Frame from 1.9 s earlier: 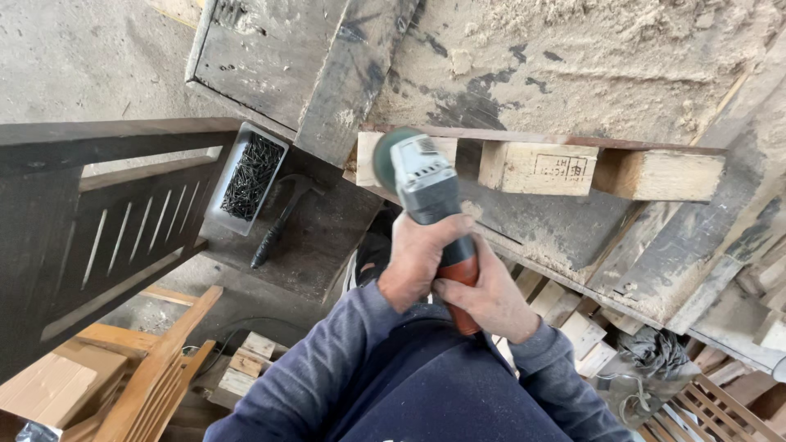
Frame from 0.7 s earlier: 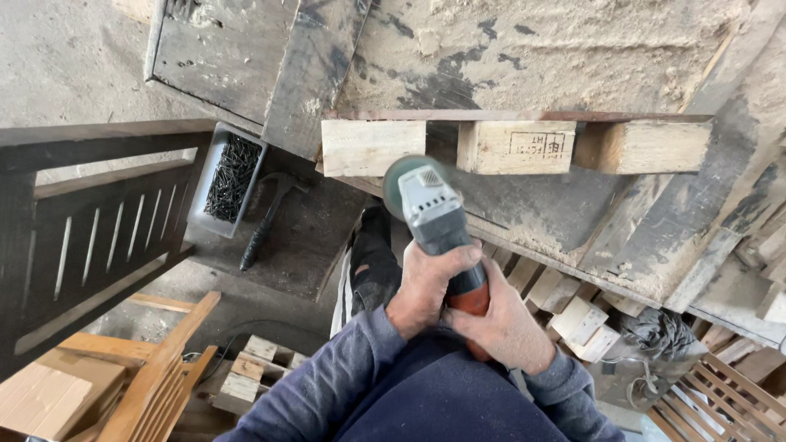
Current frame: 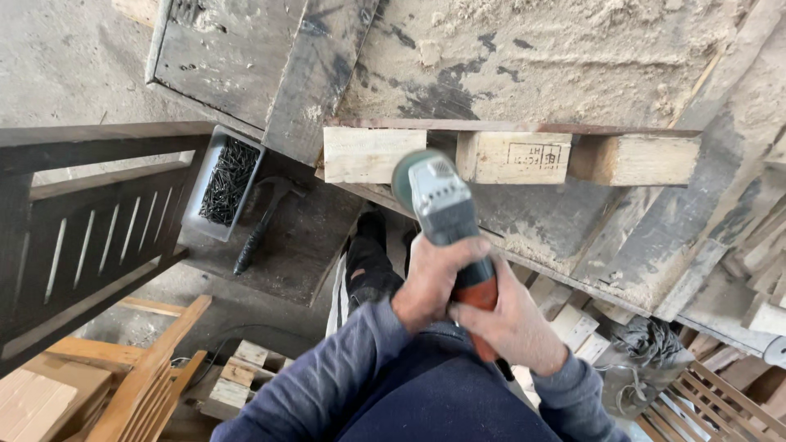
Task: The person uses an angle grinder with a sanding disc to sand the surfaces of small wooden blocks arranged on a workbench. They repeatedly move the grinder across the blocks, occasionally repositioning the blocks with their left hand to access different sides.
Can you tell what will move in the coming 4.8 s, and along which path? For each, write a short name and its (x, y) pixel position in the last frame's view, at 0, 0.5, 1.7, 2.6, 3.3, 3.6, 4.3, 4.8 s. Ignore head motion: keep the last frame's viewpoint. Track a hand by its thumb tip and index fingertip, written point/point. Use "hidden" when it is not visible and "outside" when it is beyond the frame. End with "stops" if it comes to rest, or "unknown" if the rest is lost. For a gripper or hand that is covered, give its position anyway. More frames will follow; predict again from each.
grey and orange angle grinder: (452, 236) (447, 217) (366, 248) (517, 253) (531, 253) (577, 250) (505, 233) (568, 242)
left hand: (482, 247)/(479, 238) (475, 226)/(470, 212) (389, 243)/(395, 231) (547, 260)/(536, 248) (561, 256)/(552, 248) (612, 261)/(597, 248) (536, 241)/(531, 231) (600, 254)/(591, 244)
right hand: (455, 314)/(469, 256) (450, 293)/(461, 250) (390, 320)/(394, 256) (526, 322)/(534, 274) (544, 318)/(542, 268) (579, 314)/(586, 270) (512, 305)/(522, 256) (562, 310)/(576, 271)

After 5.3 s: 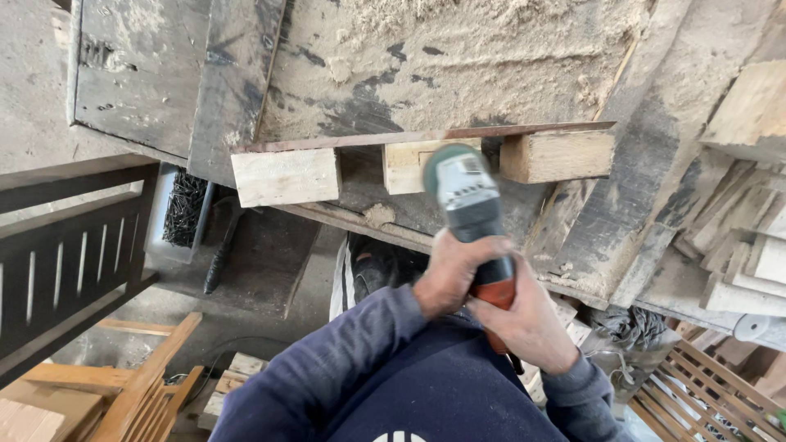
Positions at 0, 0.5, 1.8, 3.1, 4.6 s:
grey and orange angle grinder: (476, 233) (431, 207) (581, 193) (462, 231) (480, 204)
left hand: (505, 248)/(499, 235) (454, 212)/(460, 205) (612, 200)/(599, 195) (493, 230)/(485, 225) (504, 203)/(501, 202)
right hand: (472, 307)/(490, 268) (445, 281)/(456, 232) (561, 253)/(583, 232) (462, 298)/(480, 254) (497, 273)/(504, 236)

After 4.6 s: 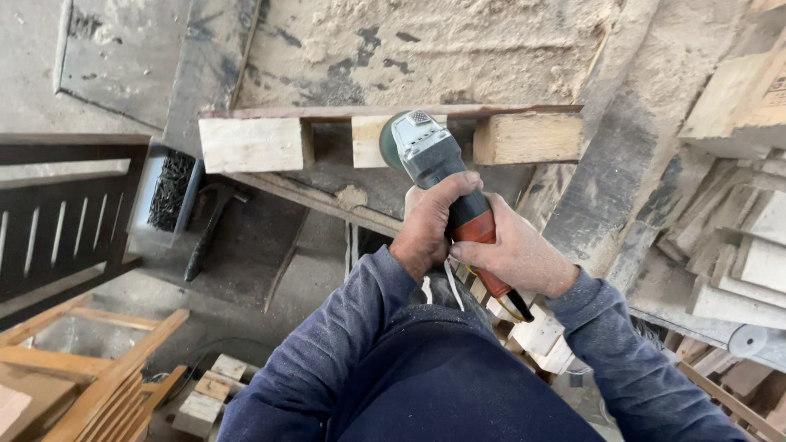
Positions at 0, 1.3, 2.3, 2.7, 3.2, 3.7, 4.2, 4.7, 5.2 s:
grey and orange angle grinder: (445, 184) (418, 203) (413, 187) (395, 181) (392, 205) (457, 220) (466, 219) (472, 191) (473, 195)
left hand: (466, 182)/(467, 183) (442, 208)/(440, 203) (438, 188)/(438, 187) (419, 184)/(420, 183) (414, 203)/(414, 198) (487, 216)/(480, 209) (496, 208)/(489, 199) (497, 200)/(497, 199) (502, 197)/(501, 197)
right hand: (460, 254)/(471, 219) (428, 274)/(439, 235) (425, 255)/(438, 219) (411, 257)/(427, 221) (413, 278)/(415, 235) (468, 290)/(477, 244) (466, 275)/(477, 234) (475, 260)/(487, 230) (477, 262)/(489, 230)

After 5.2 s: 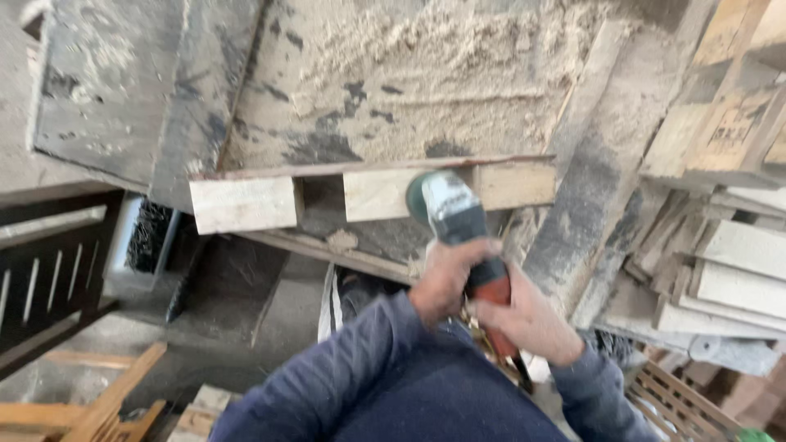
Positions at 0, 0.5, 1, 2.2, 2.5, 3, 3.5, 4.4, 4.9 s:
grey and orange angle grinder: (465, 241) (463, 254) (452, 274) (428, 259) (375, 242) (418, 245) (470, 244) (397, 228) (488, 224)
left hand: (493, 244)/(492, 242) (486, 255)/(481, 251) (480, 287)/(471, 272) (454, 272)/(447, 252) (393, 245)/(406, 237) (439, 247)/(442, 239) (492, 251)/(492, 244) (417, 228)/(423, 222) (511, 228)/(513, 225)
right hand: (473, 306)/(481, 271) (474, 320)/(479, 282) (460, 344)/(469, 298) (442, 333)/(455, 275) (397, 315)/(413, 243) (432, 315)/(448, 232) (476, 311)/(501, 240) (410, 300)/(429, 218) (490, 290)/(520, 219)

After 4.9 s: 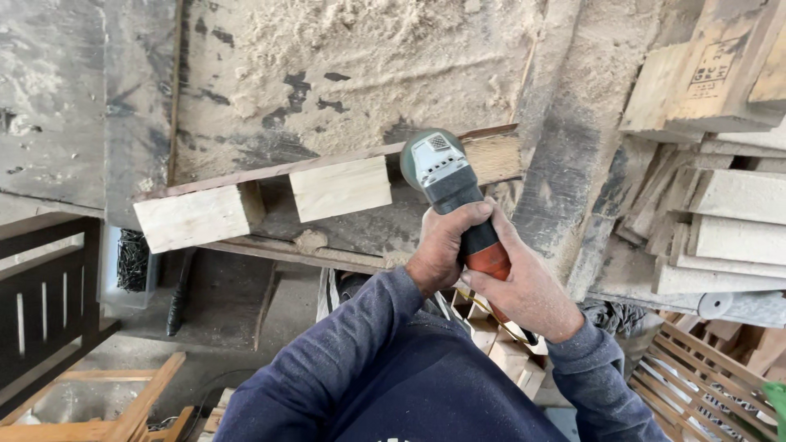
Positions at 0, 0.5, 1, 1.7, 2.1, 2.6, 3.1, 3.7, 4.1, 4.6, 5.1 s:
grey and orange angle grinder: (458, 206) (508, 186) (545, 174) (481, 220) (476, 224) (476, 248) (478, 250) (484, 262) (515, 240) (538, 232) (491, 218)
left hand: (481, 208)/(486, 203) (536, 188)/(536, 187) (574, 179)/(572, 178) (511, 231)/(504, 222) (506, 232)/(500, 224) (503, 252)/(497, 240) (507, 259)/(502, 248) (514, 263)/(507, 251) (547, 256)/(536, 242) (566, 244)/(558, 234) (521, 232)/(514, 224)
right hand: (466, 276)/(492, 196) (511, 251)/(544, 180) (534, 235)/(580, 178) (487, 292)/(510, 222) (487, 295)/(508, 223) (483, 316)/(506, 239) (479, 315)/(510, 242) (484, 323)/(512, 253) (511, 302)/(543, 240) (531, 289)/(563, 232) (492, 288)/(521, 215)

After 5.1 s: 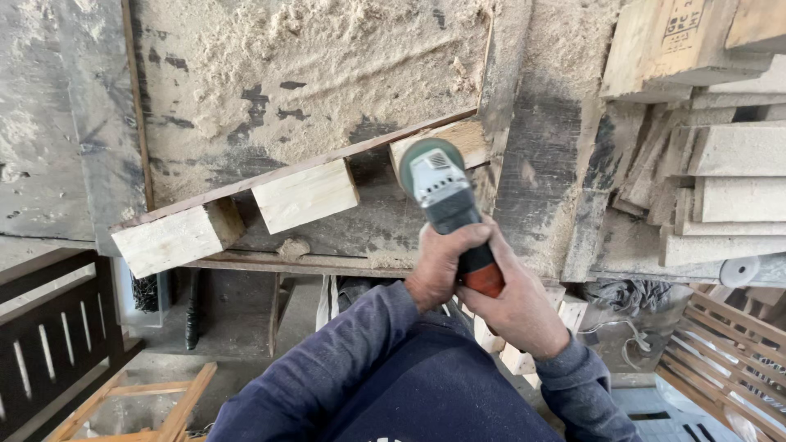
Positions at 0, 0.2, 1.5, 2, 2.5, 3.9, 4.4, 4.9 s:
grey and orange angle grinder: (456, 220) (446, 222) (498, 201) (434, 179) (488, 184) (460, 176) (511, 190) (454, 192)
left hand: (483, 233)/(482, 223) (470, 226)/(473, 217) (529, 217)/(523, 207) (463, 186)/(465, 182) (518, 192)/(517, 187) (487, 179)/(490, 176) (543, 198)/(535, 189) (484, 199)/(487, 197)
right hand: (463, 292)/(490, 213) (451, 290)/(480, 210) (485, 271)/(525, 208) (448, 253)/(469, 174) (492, 256)/(523, 180) (468, 246)/(495, 172) (503, 260)/(543, 191) (467, 266)/(488, 186)

